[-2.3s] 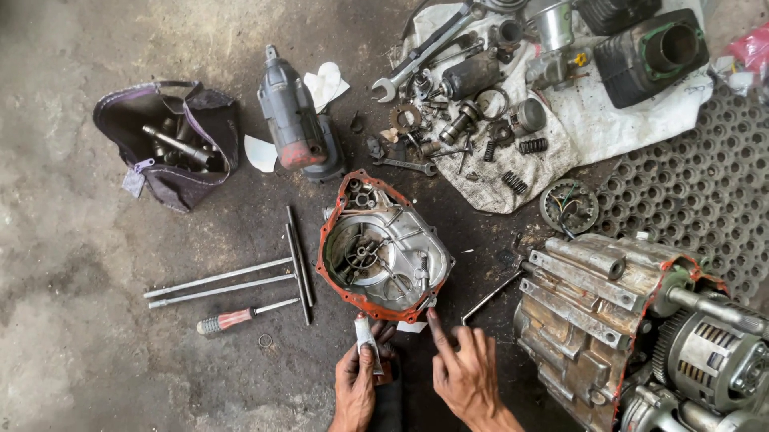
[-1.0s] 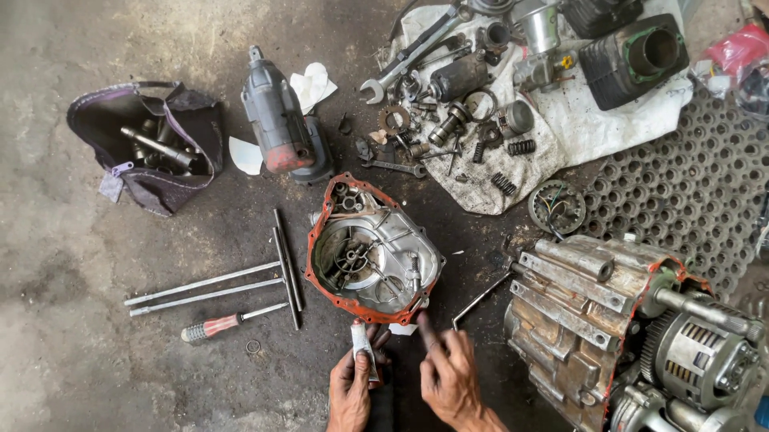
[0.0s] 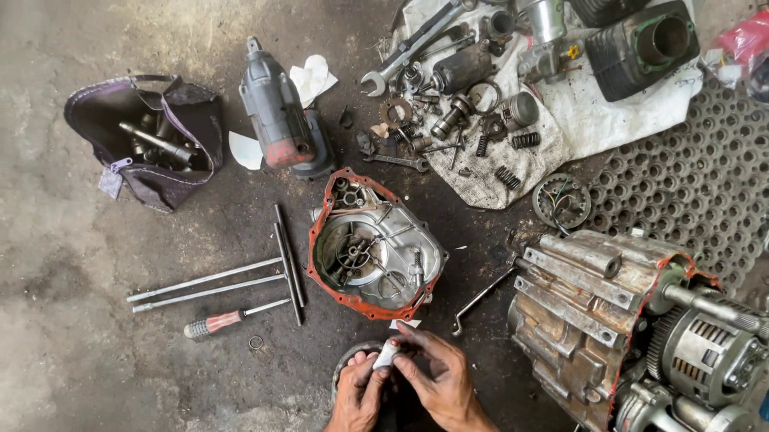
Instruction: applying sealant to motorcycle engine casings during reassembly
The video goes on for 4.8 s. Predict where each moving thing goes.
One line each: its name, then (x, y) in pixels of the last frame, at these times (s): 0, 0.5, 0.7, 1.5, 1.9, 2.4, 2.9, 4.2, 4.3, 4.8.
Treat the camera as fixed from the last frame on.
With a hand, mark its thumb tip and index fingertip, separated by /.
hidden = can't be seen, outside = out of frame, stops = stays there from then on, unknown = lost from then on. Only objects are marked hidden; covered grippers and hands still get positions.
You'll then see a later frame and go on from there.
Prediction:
white sealant tube: (386, 356) (386, 356) (365, 340) (366, 337) (366, 336) (366, 336) (366, 335) (390, 350) stops
left hand: (383, 364)/(393, 355) (385, 365)/(375, 385) (373, 351)/(378, 371) (370, 345)/(384, 328) (371, 345)/(384, 327) (371, 344)/(385, 327) (371, 344)/(385, 327) (387, 361)/(388, 375) (394, 365)/(384, 379) (390, 364)/(377, 385)
right hand: (395, 362)/(397, 322) (401, 358)/(394, 336) (420, 346)/(419, 315) (433, 340)/(424, 301) (433, 339)/(430, 297) (431, 342)/(416, 305) (433, 328)/(423, 290) (409, 358)/(407, 314) (401, 360)/(400, 326) (401, 359)/(402, 333)

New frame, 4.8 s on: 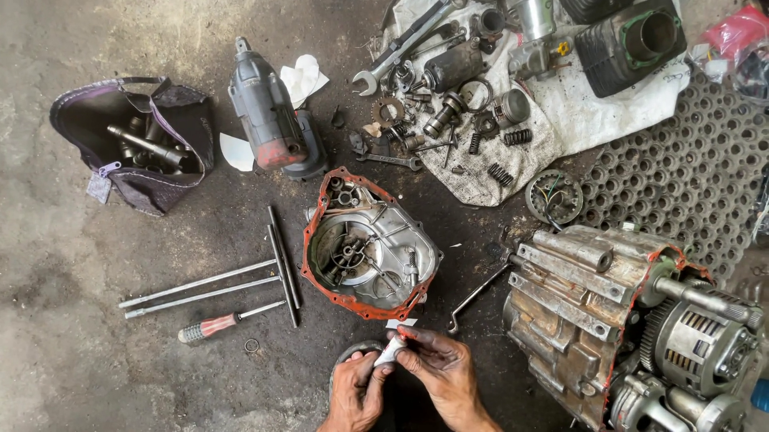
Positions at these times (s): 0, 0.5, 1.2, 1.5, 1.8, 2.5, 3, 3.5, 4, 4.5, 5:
white sealant tube: (389, 353) (356, 334) (359, 333) (360, 334) (356, 332) (352, 333) (302, 326) (369, 350) (377, 350) (337, 333) (301, 319)
left hand: (387, 363)/(374, 384) (359, 340)/(374, 325) (362, 341)/(373, 323) (362, 341)/(374, 322) (360, 340)/(372, 322) (356, 338)/(368, 320) (304, 335)/(313, 315) (365, 361)/(366, 368) (372, 361)/(370, 381) (346, 349)/(349, 360) (299, 323)/(311, 302)
right hand: (398, 358)/(398, 333) (431, 329)/(431, 282) (422, 343)/(417, 301) (421, 342)/(419, 302) (445, 310)/(443, 268) (459, 299)/(457, 261) (424, 322)/(449, 257) (384, 356)/(387, 305) (390, 358)/(389, 329) (431, 330)/(422, 306) (452, 307)/(422, 280)

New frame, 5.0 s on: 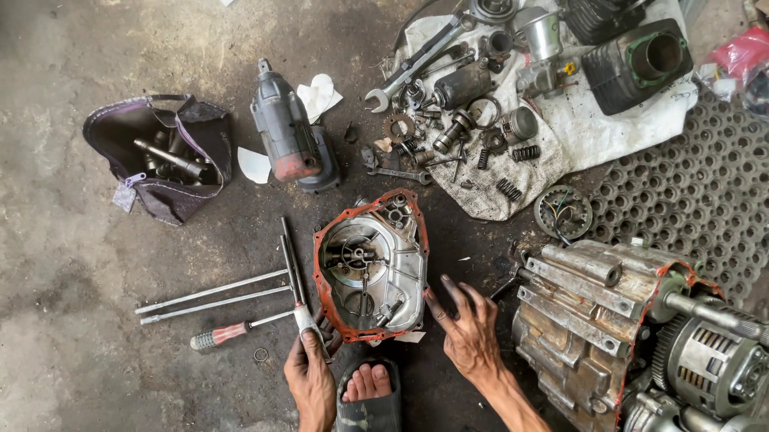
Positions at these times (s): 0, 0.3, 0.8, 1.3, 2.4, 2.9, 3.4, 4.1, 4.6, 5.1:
white sealant tube: (308, 328) (306, 328) (310, 331) (311, 332) (372, 366) (336, 351) (338, 350) (339, 349) (372, 377) (398, 375)
left hand: (306, 331)/(318, 311) (305, 332)/(316, 311) (308, 333)/(322, 315) (312, 343)/(324, 326) (374, 377)/(374, 391) (338, 358)/(349, 346) (336, 354)/(352, 344) (338, 355)/(351, 346) (364, 387)/(369, 387) (392, 389)/(388, 386)
right hand: (457, 320)/(427, 291) (460, 308)/(429, 287) (454, 322)/(433, 304) (453, 342)/(430, 323) (435, 356)/(426, 332) (449, 340)/(433, 315) (430, 355)/(412, 331) (437, 359)/(413, 338) (412, 382)/(425, 331) (414, 376)/(409, 350)

